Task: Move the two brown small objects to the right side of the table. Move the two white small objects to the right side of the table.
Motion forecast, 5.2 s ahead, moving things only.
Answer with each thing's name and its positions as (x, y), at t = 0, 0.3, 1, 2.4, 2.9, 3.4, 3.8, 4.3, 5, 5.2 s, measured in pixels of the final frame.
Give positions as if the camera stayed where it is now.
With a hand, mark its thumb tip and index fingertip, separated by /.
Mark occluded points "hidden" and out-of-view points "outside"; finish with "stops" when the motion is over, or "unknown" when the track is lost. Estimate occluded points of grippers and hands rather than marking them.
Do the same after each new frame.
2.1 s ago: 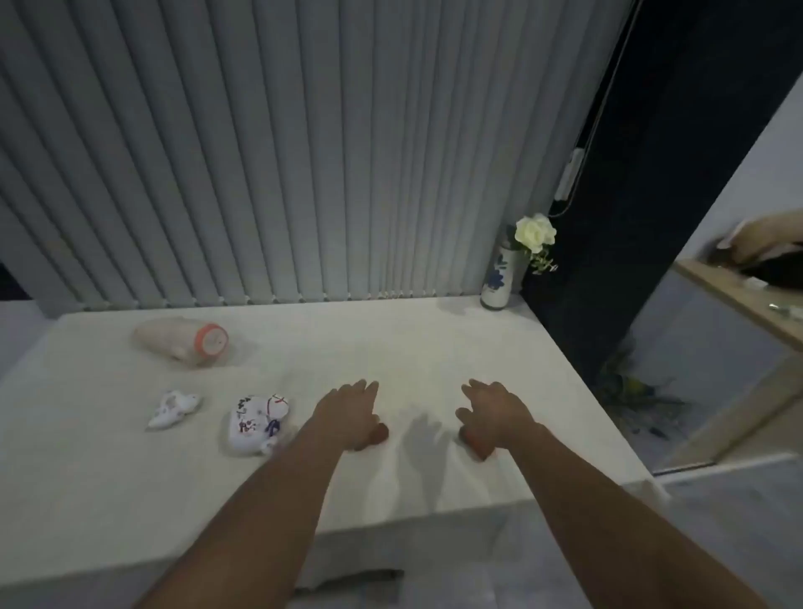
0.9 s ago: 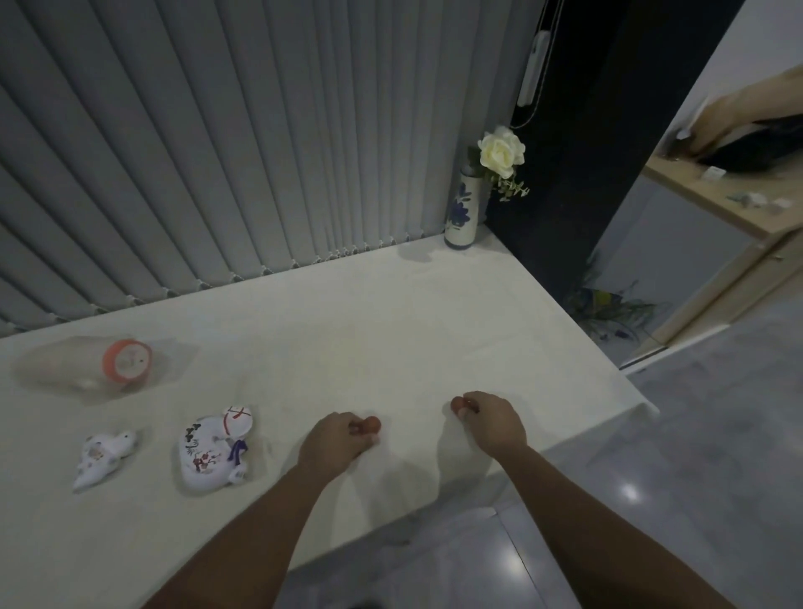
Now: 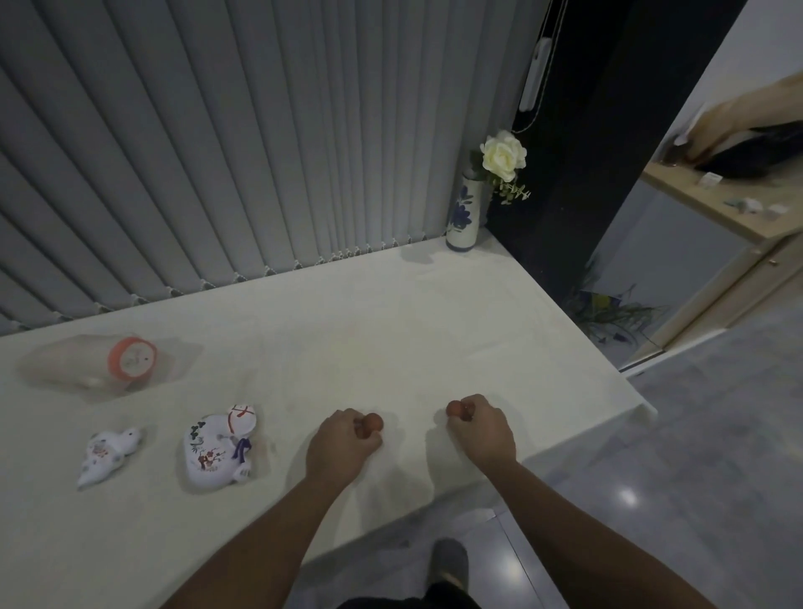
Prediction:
small brown figurine: (370, 424) (386, 387) (454, 323) (459, 322) stops
small brown figurine: (457, 411) (466, 380) (487, 324) (481, 321) stops
small white ceramic figurine: (108, 456) (108, 456) (108, 456) (108, 456) (108, 456) (108, 456) (108, 456) (112, 443) (116, 440) (119, 441)
larger white painted figurine with purple cord: (218, 450) (218, 450) (218, 450) (218, 450) (218, 450) (218, 450) (218, 447) (228, 441) (187, 448) (180, 451)
left hand: (376, 432)/(367, 426) (393, 400)/(387, 386) (457, 331)/(453, 314) (459, 324)/(456, 297) (405, 332)/(399, 309) (231, 394)/(224, 371) (121, 462)/(113, 436) (113, 477)/(105, 448) (109, 466)/(102, 426) (112, 467)/(109, 418)
right hand: (457, 412)/(460, 414) (464, 384)/(471, 371) (494, 335)/(487, 318) (485, 323)/(485, 302) (449, 320)/(447, 298) (298, 384)/(297, 361) (196, 440)/(232, 409) (187, 445)/(242, 421) (154, 484)/(189, 417) (150, 490)/(179, 420)

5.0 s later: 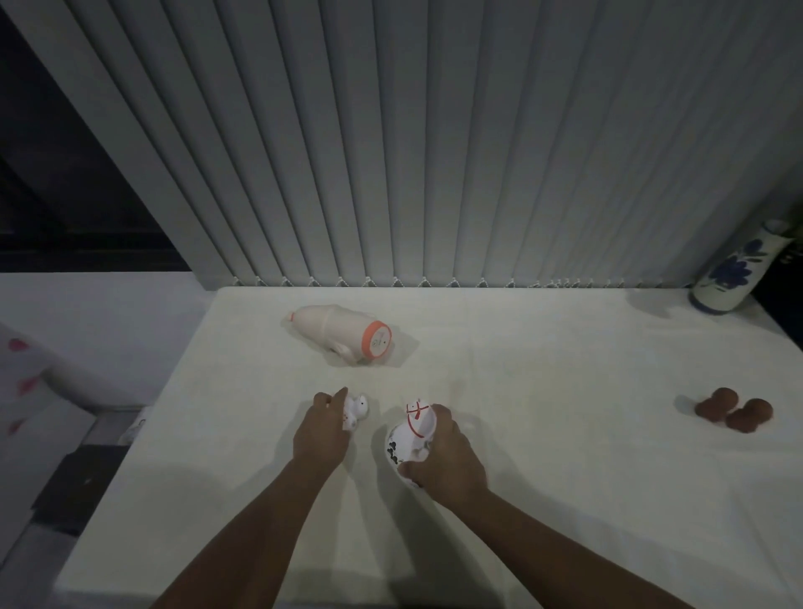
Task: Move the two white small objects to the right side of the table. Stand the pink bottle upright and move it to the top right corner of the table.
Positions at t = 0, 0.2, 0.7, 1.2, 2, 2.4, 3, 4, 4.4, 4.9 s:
small white ceramic figurine: (355, 409) (358, 411) (340, 417) (387, 412) (555, 364) (573, 354) (579, 362) stops
larger white painted figurine with purple cord: (412, 441) (406, 442) (404, 451) (465, 431) (632, 387) (638, 377) (643, 382) stops
left hand: (345, 429)/(343, 391) (346, 430)/(349, 386) (348, 445)/(332, 409) (405, 435)/(382, 407) (586, 380)/(553, 358) (599, 367)/(572, 346) (607, 369)/(571, 359) (537, 363)/(529, 344) (431, 334)/(421, 320) (326, 338)/(311, 329)
right hand: (396, 470)/(425, 415) (391, 473)/(417, 415) (396, 486)/(416, 418) (461, 462)/(477, 398) (650, 431)/(640, 372) (659, 414)/(648, 363) (664, 414)/(654, 365) (639, 397)/(637, 350) (512, 362)/(511, 326) (368, 345)/(379, 319)

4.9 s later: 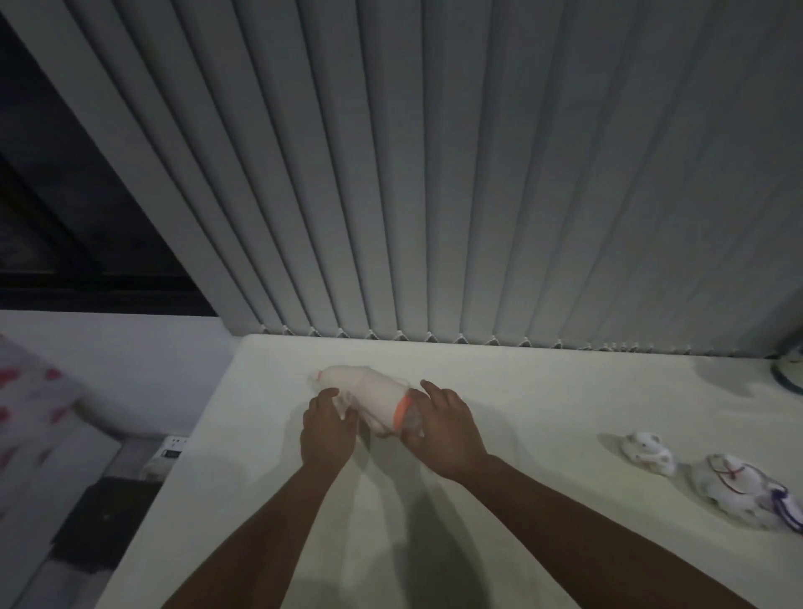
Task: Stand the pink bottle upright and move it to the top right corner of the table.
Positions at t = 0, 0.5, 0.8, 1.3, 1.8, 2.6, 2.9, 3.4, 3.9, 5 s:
pink doll-shaped bottle: (369, 397) (366, 388) (362, 401) (371, 418) (362, 429) (358, 457) (357, 461) (454, 410) (595, 397) (598, 394)
left hand: (355, 410)/(338, 397) (362, 363)/(322, 366) (354, 359)/(315, 374) (363, 373)/(327, 359) (357, 383)/(328, 369) (357, 430)/(338, 394) (355, 436)/(337, 398) (454, 395)/(447, 365) (600, 385)/(612, 355) (604, 412)/(586, 371)
right hand: (402, 429)/(414, 392) (371, 413)/(388, 382) (359, 442)/(379, 402) (369, 422)/(399, 391) (356, 456)/(389, 409) (358, 491)/(369, 447) (362, 498)/(377, 439) (445, 449)/(472, 396) (577, 434)/(608, 396) (613, 428)/(617, 379)

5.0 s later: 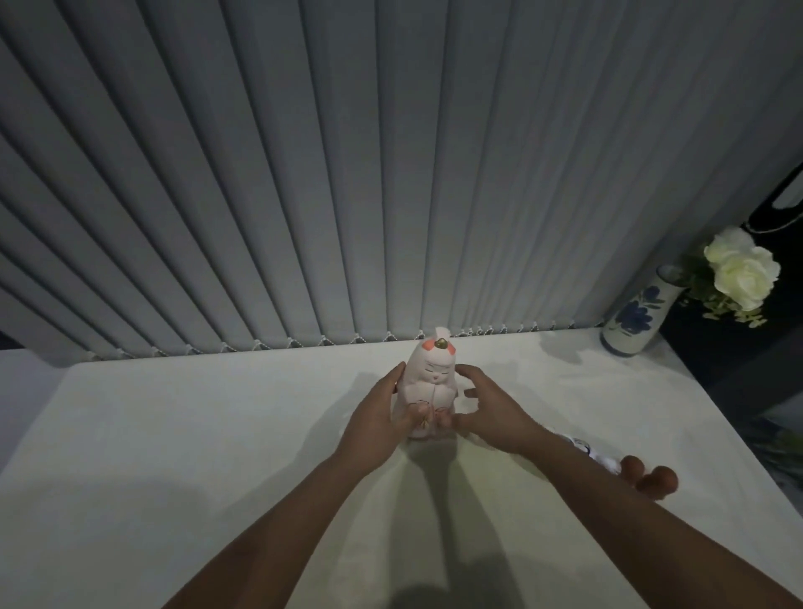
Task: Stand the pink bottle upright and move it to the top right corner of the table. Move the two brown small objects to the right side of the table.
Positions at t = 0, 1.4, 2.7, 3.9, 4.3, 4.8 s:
pink doll-shaped bottle: (429, 387) (470, 345) (600, 311) stops
left hand: (428, 406)/(416, 366) (455, 386)/(453, 314) (592, 336)/(582, 282) (586, 348)/(583, 312) (623, 479)/(619, 438) (630, 476)/(637, 464)
right hand: (443, 418)/(451, 368) (476, 378)/(482, 333) (605, 334)/(618, 299) (621, 361)/(628, 335) (671, 482)/(649, 440) (669, 497)/(666, 483)

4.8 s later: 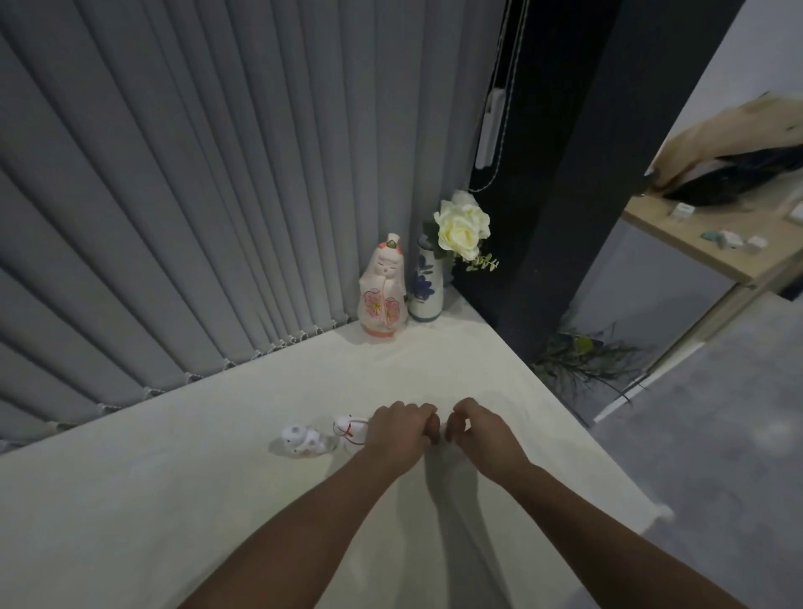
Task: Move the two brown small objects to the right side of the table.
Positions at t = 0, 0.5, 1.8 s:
small brown figurine: (433, 428) (444, 379) (462, 350)
small brown figurine: (454, 427) (479, 369) (478, 345)
left hand: (424, 432)/(431, 418) (448, 385)/(445, 377) (465, 353)/(461, 341)
right hand: (460, 436)/(456, 425) (485, 375)/(478, 362) (491, 350)/(478, 332)

